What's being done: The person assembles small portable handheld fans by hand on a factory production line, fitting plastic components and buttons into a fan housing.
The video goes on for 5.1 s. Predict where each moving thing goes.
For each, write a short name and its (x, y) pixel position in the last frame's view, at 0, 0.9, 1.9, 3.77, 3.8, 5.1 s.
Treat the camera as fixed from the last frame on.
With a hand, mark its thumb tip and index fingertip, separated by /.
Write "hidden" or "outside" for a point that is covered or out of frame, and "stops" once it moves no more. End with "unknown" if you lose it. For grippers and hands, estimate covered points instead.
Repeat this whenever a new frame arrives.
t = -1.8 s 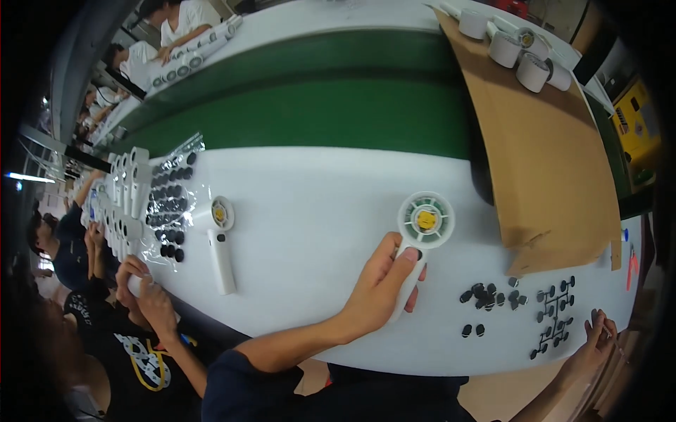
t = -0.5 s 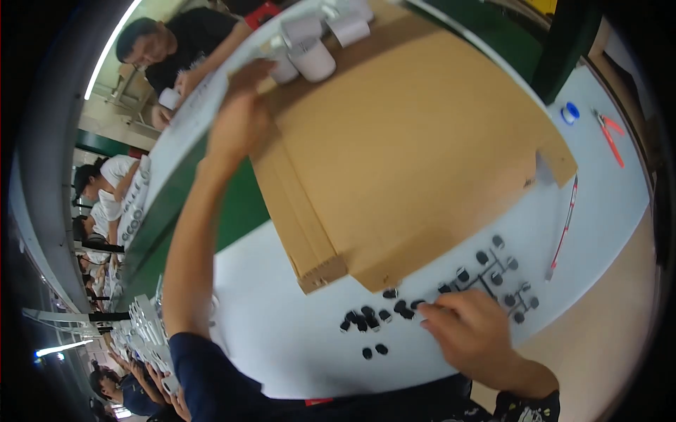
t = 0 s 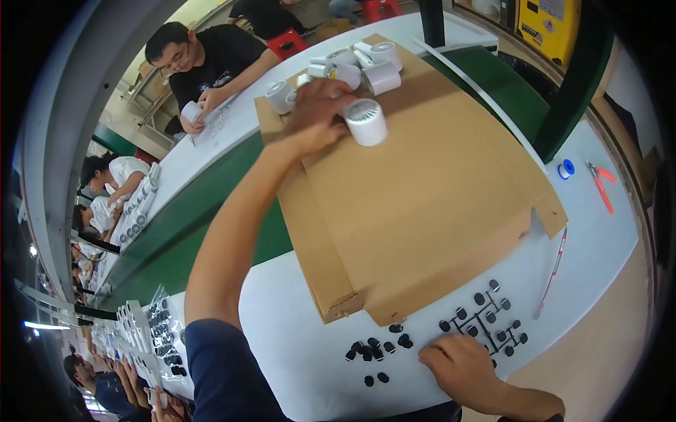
white handheld fan: (354, 114) (363, 351) (297, 345) (322, 331) (322, 332) (189, 334)
thin red-handled tool: (552, 273) (552, 273) (544, 279) hidden hidden (541, 263)
small black oval button: hidden (348, 391) (288, 351) (285, 346) (284, 348) hidden
left hand: (351, 130)/(358, 102) (345, 366)/(377, 354) (287, 362)/(318, 339) (310, 351)/(326, 337) (307, 350)/(325, 340) (188, 335)/(199, 335)
right hand: (430, 364)/(425, 360) (380, 382)/(375, 381) (538, 276)/(553, 274) (359, 388)/(354, 383) (413, 376)/(416, 366) (551, 275)/(558, 259)

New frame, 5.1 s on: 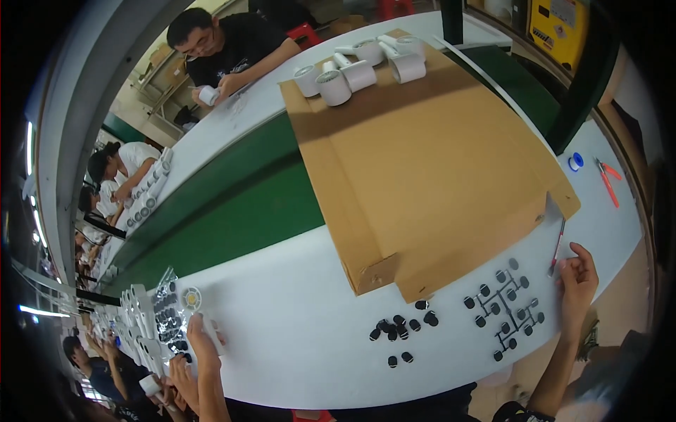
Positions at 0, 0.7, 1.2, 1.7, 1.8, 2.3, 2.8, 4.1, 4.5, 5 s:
white handheld fan: (332, 82) (327, 81) (388, 143) (343, 172) (314, 245) (341, 311) (363, 315) stops
thin red-handled tool: (557, 248) (557, 248) (557, 248) (557, 248) (557, 248) (557, 248) (557, 248) (592, 267) (313, 368) (340, 367)
small black oval button: hidden hidden hidden hidden (430, 328) (442, 326) (349, 325) (352, 320) stops
left hand: (198, 315)/(209, 316) (314, 100)/(309, 66) (385, 166)/(384, 118) (344, 200)/(346, 172) (308, 258)/(330, 224) (340, 336)/(345, 313) (351, 343)/(357, 318) (347, 338)/(358, 317) (344, 339)/(354, 315) (349, 339)/(349, 310)
right hand: (565, 260)/(570, 245) (557, 271)/(560, 261) (448, 331)/(453, 320) (433, 341)/(431, 334) (435, 334)/(436, 325) (450, 330)/(449, 326) (362, 333)/(348, 323) (599, 268)/(598, 259) (349, 349)/(354, 355) (361, 334)/(367, 351)

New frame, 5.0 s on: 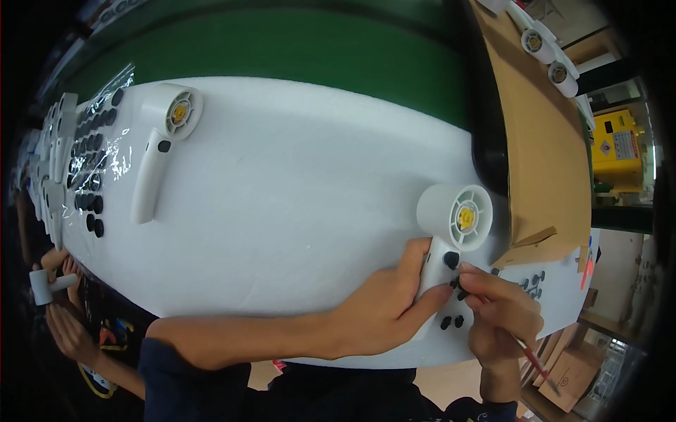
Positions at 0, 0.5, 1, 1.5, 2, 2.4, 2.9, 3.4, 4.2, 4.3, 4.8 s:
white handheld fan: (445, 251) (445, 242) (433, 244) (424, 230) (430, 234) (419, 223) (417, 189) (455, 189) (341, 213) (331, 212) (409, 234)
white handheld fan: hidden hidden (516, 21) (516, 21) (516, 21) (516, 21) (516, 21) (516, 21) (514, 24) (515, 27) (521, 316)
thin red-handled tool: (515, 340) (504, 337) (581, 359) (564, 321) (553, 301) (547, 290) (563, 291) stops
small black oval button: (451, 260) (451, 248) (428, 247) (402, 232) (399, 232) hidden hidden hidden hidden hidden hidden
left hand: (445, 290)/(438, 247) (444, 284)/(432, 246) (431, 262)/(433, 245) (418, 225)/(417, 240) (420, 224)/(418, 239) (410, 212)/(409, 230) (414, 189)/(416, 197) (434, 212)/(428, 201) (343, 221)/(328, 198) (345, 221)/(331, 199) (438, 325)/(479, 270)
right hand: (470, 290)/(478, 314) (461, 279)/(472, 297) (569, 334)/(571, 336) (556, 322)/(554, 318) (550, 317)/(550, 313) (551, 298)/(557, 289) (411, 319)/(419, 286) (225, 161)/(237, 151) (493, 25)/(524, 25) (508, 30)/(533, 31) (559, 370)/(591, 257)

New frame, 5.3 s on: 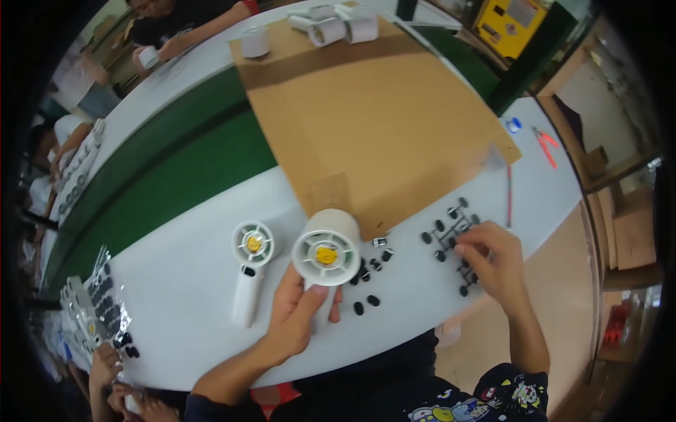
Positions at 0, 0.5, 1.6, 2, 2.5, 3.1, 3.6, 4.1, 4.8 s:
white handheld fan: (320, 276) (340, 284) (329, 283) (333, 288) (340, 284) (324, 277) (319, 275) stops
thin red-handled tool: (509, 195) (509, 195) (509, 195) (509, 195) (509, 195) (518, 190) (533, 206) (364, 296) (366, 321)
small black oval button: hidden hidden (340, 289) (347, 292) (343, 290) (337, 284) (341, 278) (346, 277) (349, 274)
left hand: (322, 285)/(332, 257) (340, 303)/(345, 281) (348, 310)/(342, 285) (350, 312)/(341, 284) (354, 312)/(341, 284) (339, 305)/(340, 281) (341, 298)/(346, 281) (345, 300)/(346, 280) (352, 301)/(340, 278)
right hand: (460, 250)/(462, 244) (395, 269)/(392, 261) (353, 296)/(340, 289) (359, 300)/(345, 293) (349, 297)/(360, 287) (518, 203)/(524, 211) (527, 220)/(530, 212) (350, 294)/(358, 288) (355, 292)/(354, 299)

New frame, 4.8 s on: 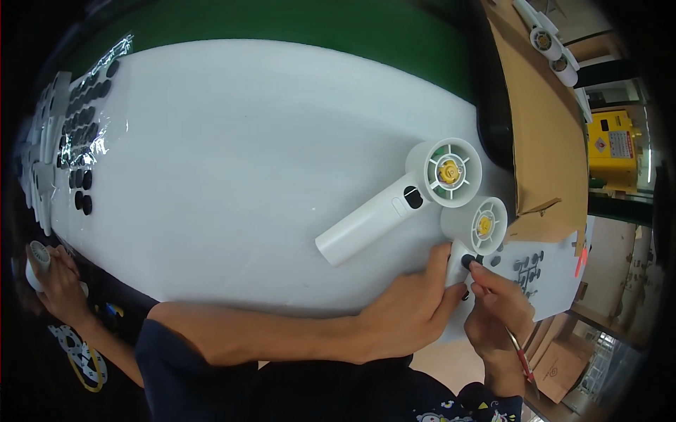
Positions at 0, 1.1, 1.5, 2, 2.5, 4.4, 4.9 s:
white handheld fan: (412, 194) (412, 194) (412, 194) (412, 194) (419, 199) (406, 194) (393, 187)
white handheld fan: (466, 254) (491, 270) (493, 279) (514, 312) (553, 264) (555, 311) (545, 316)
thin red-handled tool: (507, 330) (558, 270) stops
small black oval button: (413, 197) (413, 197) (413, 197) (413, 197) (419, 203) hidden (399, 194)
small black oval button: (468, 262) (507, 282) hidden hidden hidden hidden hidden
left hand: (459, 291)/(447, 256) (456, 264)/(454, 266) (459, 270)/(462, 249) (451, 310)/(453, 267) (396, 240)/(379, 202) (415, 204)/(385, 200) (412, 210)/(384, 207)
right hand: (471, 286)/(484, 298) (549, 280)/(555, 269) (505, 302)/(513, 287) (478, 321)/(467, 252) (532, 260)/(518, 247) (532, 288)/(527, 293) (508, 299)/(506, 298)

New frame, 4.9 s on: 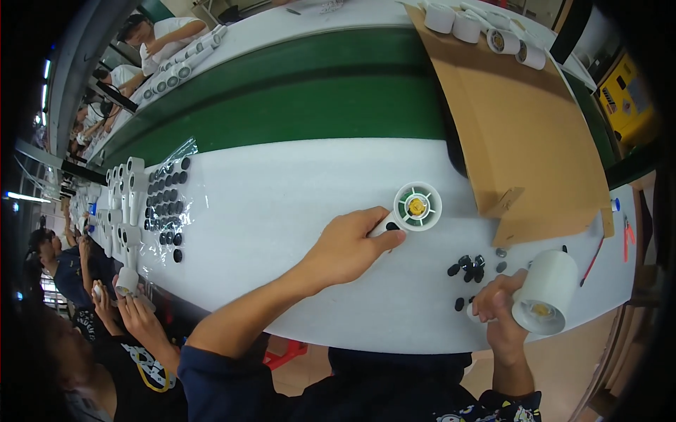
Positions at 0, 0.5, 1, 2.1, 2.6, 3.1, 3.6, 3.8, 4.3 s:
white handheld fan: (394, 224) (403, 229) (411, 224) (271, 220) stops
white handheld fan: (523, 298) (508, 318) (421, 262) (368, 307) (232, 284) (219, 249) (212, 240) stops
white handheld fan: (530, 54) (530, 54) (530, 54) (530, 54) (530, 54) (526, 45) (519, 283) (433, 253) (441, 248)
small black oval button: hidden hidden hidden (368, 306) (308, 286) (252, 263) (206, 241) stops
small black oval button: hidden hidden hidden hidden hidden hidden hidden (511, 269) (464, 278)
left hand: (402, 236)/(389, 239) (399, 253)/(388, 220) (398, 255)/(393, 225) (265, 303)/(312, 286) (255, 291)/(229, 266) (233, 231)/(178, 221) (479, 328)/(493, 260) (438, 265)/(448, 251) (439, 275)/(443, 250)
right hand: (496, 293)/(502, 295) (472, 323)/(483, 308) (389, 248)/(411, 250) (384, 274)/(369, 282) (449, 180)/(449, 164) (525, 53)/(541, 50) (561, 274)/(552, 222) (517, 276)/(520, 256) (463, 286)/(475, 273)

